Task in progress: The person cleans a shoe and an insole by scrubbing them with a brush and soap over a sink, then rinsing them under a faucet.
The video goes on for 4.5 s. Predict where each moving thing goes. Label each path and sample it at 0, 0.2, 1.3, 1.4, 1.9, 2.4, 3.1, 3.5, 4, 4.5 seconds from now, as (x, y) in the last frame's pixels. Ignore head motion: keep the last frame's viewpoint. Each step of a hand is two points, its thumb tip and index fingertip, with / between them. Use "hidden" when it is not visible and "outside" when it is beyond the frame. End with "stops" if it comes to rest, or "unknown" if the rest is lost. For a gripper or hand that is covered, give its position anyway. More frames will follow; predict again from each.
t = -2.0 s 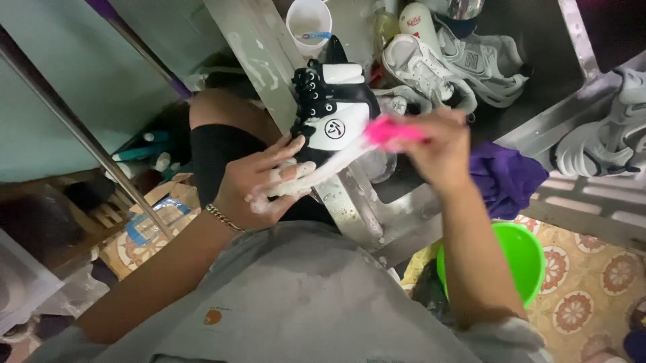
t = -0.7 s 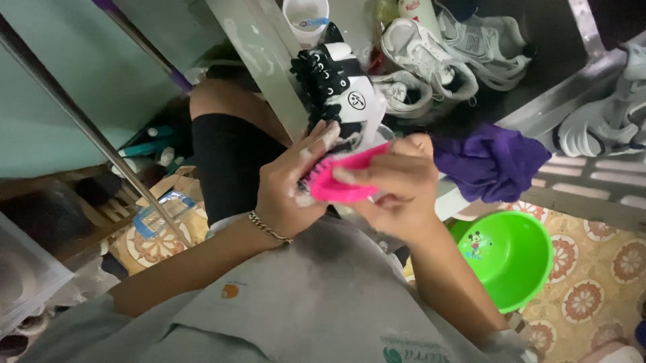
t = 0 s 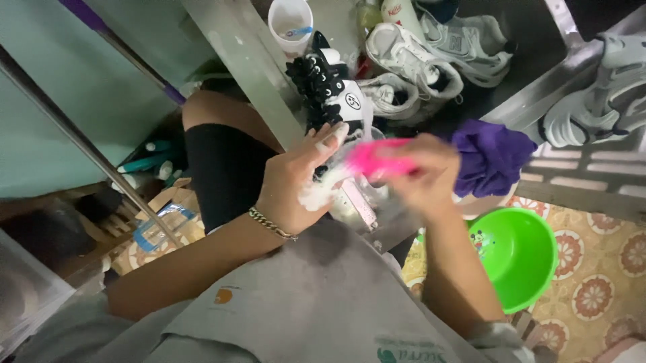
black and white high-top sneaker: (333, 106) (332, 102) (319, 113) (321, 112) (325, 113) (298, 107) (356, 107) (375, 109) (386, 107) (402, 125)
pink scrub brush: (380, 159) (351, 182) (372, 136) (396, 125) (374, 154) (383, 145) (416, 172) (415, 194) (426, 190) (430, 176)
left hand: (342, 175)/(347, 129) (348, 175)/(343, 128) (275, 166)/(250, 132) (280, 165)/(267, 131) (286, 167)/(287, 137) (323, 183)/(360, 109) (372, 175)/(420, 106) (433, 209)/(440, 121) (438, 181)/(461, 116) (406, 219)/(415, 120)
right hand: (364, 173)/(371, 160) (336, 191)/(344, 179) (343, 149)/(356, 140) (383, 130)/(394, 128) (365, 158)/(380, 155) (374, 152)/(385, 164) (406, 173)/(414, 161) (405, 203)/(410, 193) (425, 198)/(413, 198) (416, 184)/(438, 171)

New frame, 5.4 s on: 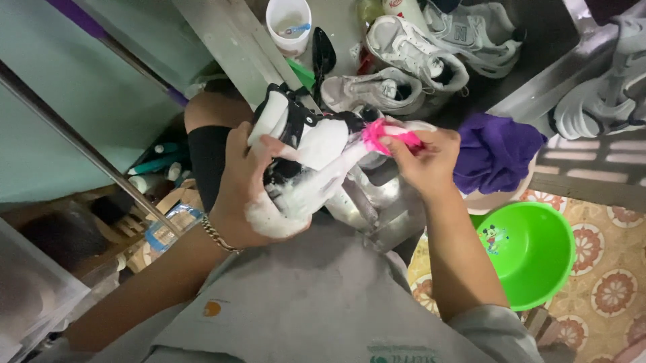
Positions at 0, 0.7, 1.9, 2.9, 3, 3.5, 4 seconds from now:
black and white high-top sneaker: (308, 151) (292, 144) (308, 122) (305, 115) (299, 108) (260, 86) (255, 85)
pink scrub brush: (392, 138) (363, 155) (393, 60) (325, 2) stops
left hand: (306, 207)/(283, 149) (282, 196)/(260, 141) (300, 166)/(307, 172) (284, 185)/(282, 185) (271, 184)/(266, 194) (220, 143)/(210, 141) (227, 145)/(204, 141)
right hand: (383, 136)/(387, 136) (354, 149)/(347, 147) (376, 71)/(387, 59) (297, 155)/(302, 150) (279, 159)/(287, 155) (399, 92)/(409, 89) (371, 92)/(385, 93)

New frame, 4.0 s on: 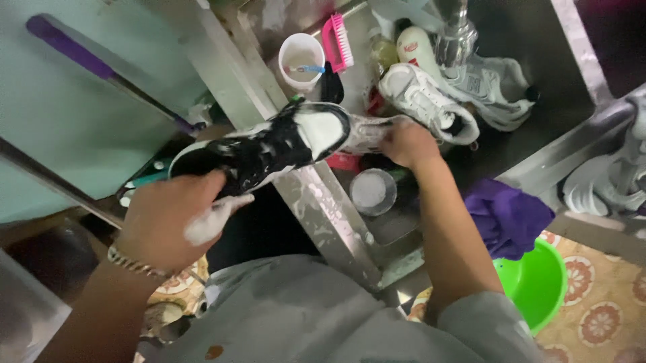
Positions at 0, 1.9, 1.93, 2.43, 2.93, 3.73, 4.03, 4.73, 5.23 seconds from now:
black and white high-top sneaker: (264, 149) hidden hidden hidden (285, 145) (291, 146) (285, 145) (288, 146) (285, 139)
red toothbrush: hidden outside outside outside outside (443, 108) (435, 105) (421, 111) (425, 132)
right hand: (380, 141)/(394, 141) outside outside outside outside (475, 119)/(460, 116) (441, 115)/(440, 115) (427, 89)/(450, 59) (445, 71)/(433, 71)

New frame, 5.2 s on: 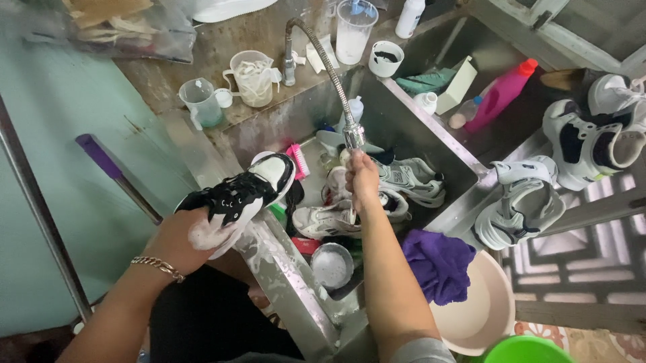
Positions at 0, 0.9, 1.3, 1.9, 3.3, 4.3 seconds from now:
red toothbrush: (354, 197) (343, 202) (345, 202) (349, 203) (344, 208) (309, 117)
left hand: (231, 234)/(212, 233) (226, 239)/(211, 234) (227, 237)/(211, 234) (231, 226)/(218, 226) (235, 223)/(212, 240) (245, 238)/(229, 246)
right hand: (355, 153)/(348, 155) (370, 147)/(355, 165) (360, 147)/(354, 154) (354, 152)/(352, 157) (363, 150)/(352, 171) (296, 73)/(297, 64)

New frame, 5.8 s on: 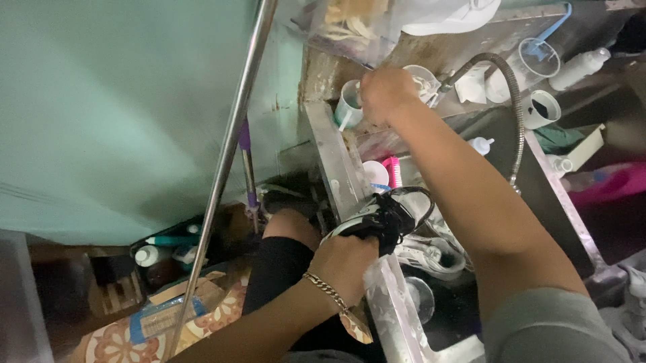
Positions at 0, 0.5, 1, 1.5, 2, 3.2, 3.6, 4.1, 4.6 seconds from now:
black and white high-top sneaker: (382, 220) (389, 222) (396, 281) (400, 293) (401, 294) (404, 295) (405, 294) (409, 294) (412, 307)
red toothbrush: hidden (413, 103) (457, 286) (455, 297) (430, 293) (448, 313) (462, 308) (459, 318) (421, 326)
left hand: (354, 275)/(366, 262) (378, 263)/(367, 258) (370, 327)/(359, 325) (369, 332)/(359, 337) (365, 331)/(358, 340) (376, 336)/(359, 330) (381, 334)/(360, 330) (390, 326)/(364, 327) (400, 340)/(392, 326)
right hand: (381, 106)/(381, 109) (435, 119)/(429, 114) (471, 314)/(473, 301) (471, 324)/(472, 326) (453, 320)/(452, 324) (470, 337)/(467, 345) (471, 338)/(466, 347) (466, 345)/(465, 350) (441, 346)/(444, 353)

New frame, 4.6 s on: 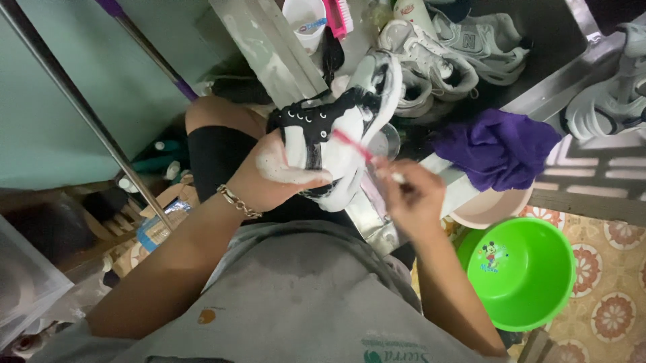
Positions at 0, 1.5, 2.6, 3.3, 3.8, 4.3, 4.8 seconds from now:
black and white high-top sneaker: (338, 131) (334, 131) (332, 131) (354, 132) (363, 153) (369, 161) (364, 164)
red toothbrush: (359, 151) (369, 151) (371, 148) (402, 130) (403, 142) (374, 161) (460, 108)
left hand: (331, 168)/(321, 157) (345, 185)/(322, 151) (337, 188)/(320, 170) (332, 176)/(309, 153) (367, 184)/(347, 156) (366, 184)/(344, 161) (361, 182)/(338, 159)
right hand: (383, 165)/(385, 170) (381, 168)/(382, 178) (384, 171)/(384, 179) (403, 155)/(407, 140) (408, 155)/(419, 161) (400, 158)/(416, 170) (457, 128)/(459, 124)

